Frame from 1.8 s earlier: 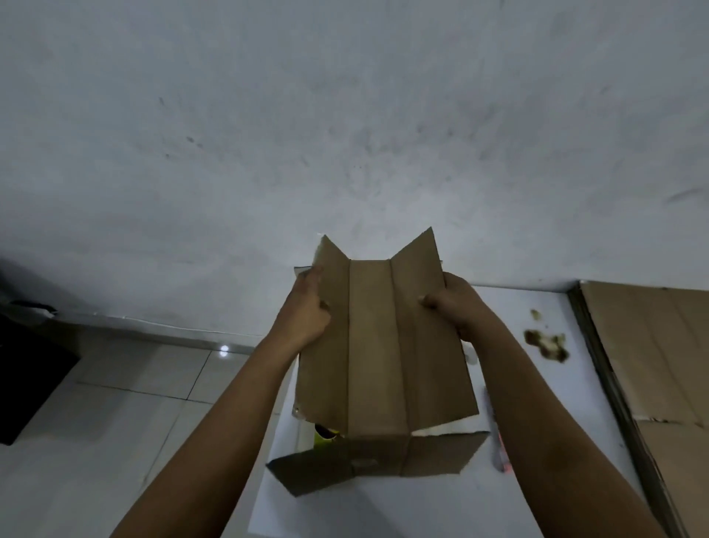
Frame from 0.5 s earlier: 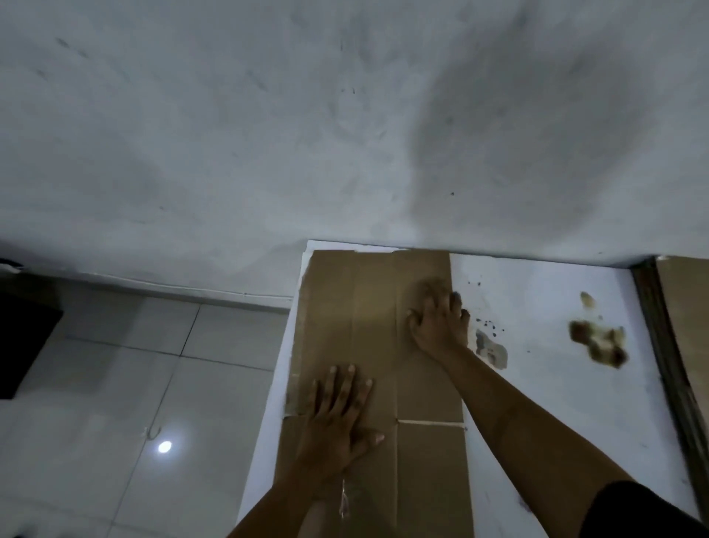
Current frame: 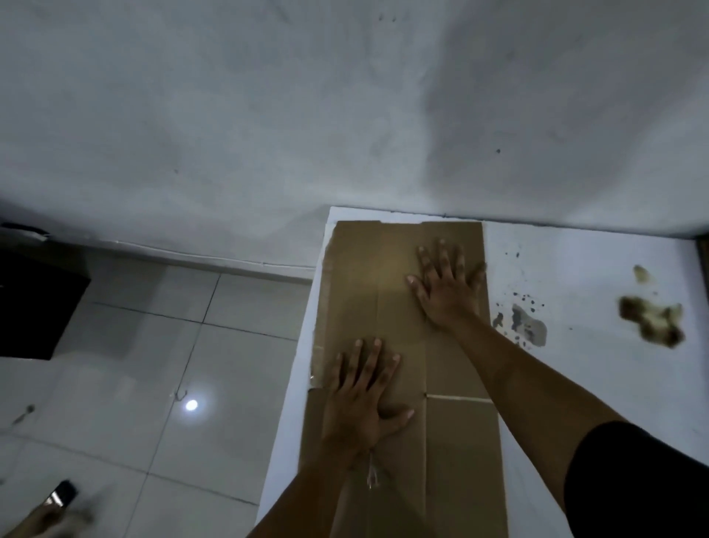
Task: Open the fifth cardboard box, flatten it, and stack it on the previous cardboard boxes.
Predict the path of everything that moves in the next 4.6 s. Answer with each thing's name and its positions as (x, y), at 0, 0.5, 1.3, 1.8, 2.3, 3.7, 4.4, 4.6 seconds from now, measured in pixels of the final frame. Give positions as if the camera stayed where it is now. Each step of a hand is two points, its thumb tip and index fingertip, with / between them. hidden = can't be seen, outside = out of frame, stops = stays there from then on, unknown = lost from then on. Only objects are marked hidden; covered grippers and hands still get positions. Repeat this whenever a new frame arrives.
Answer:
brown cardboard box: (401, 379) (397, 383) (404, 388) (417, 397) (548, 437) outside outside outside
left hand: (411, 411)/(392, 354) (400, 403)/(391, 355) (365, 385)/(310, 345) (349, 356)/(330, 340) (464, 367)/(441, 344) outside outside outside
right hand: (410, 277)/(424, 248) (402, 421)/(428, 381) (477, 390)/(506, 388) (506, 389)/(509, 400) (690, 465)/(691, 477) outside outside outside

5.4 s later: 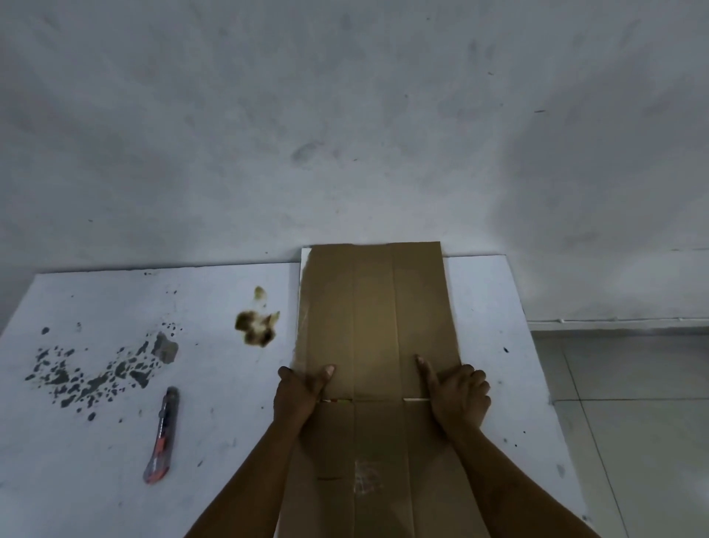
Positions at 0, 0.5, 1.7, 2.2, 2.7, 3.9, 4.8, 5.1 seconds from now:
brown cardboard box: (378, 397) (381, 400) outside outside outside outside (673, 427) (648, 428)
stack of flattened cardboard boxes: hidden (380, 404) (461, 528) outside outside outside (650, 426) (629, 427)
left hand: (334, 367)/(296, 372) (332, 371)/(298, 371) (434, 494)/(375, 396) outside/(518, 436) outside outside (638, 407)/(610, 388) (621, 413)/(593, 396)
right hand: (421, 358)/(460, 380) (434, 357)/(464, 360) outside outside outside outside outside (690, 409)/(685, 406)

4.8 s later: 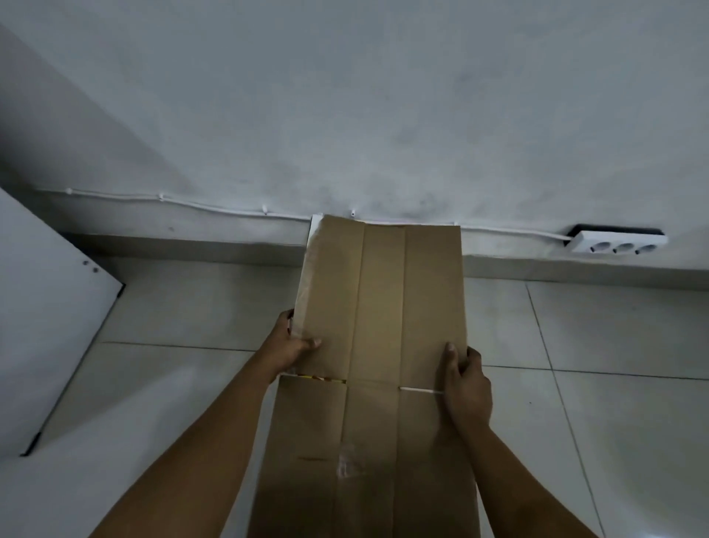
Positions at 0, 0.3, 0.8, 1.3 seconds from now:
left hand: (321, 341)/(300, 313) (326, 363)/(306, 339) (334, 355)/(312, 336) (366, 420)/(354, 390)
right hand: (453, 347)/(463, 351) (435, 361)/(445, 363) (431, 353)/(438, 361) (387, 391)/(399, 365)

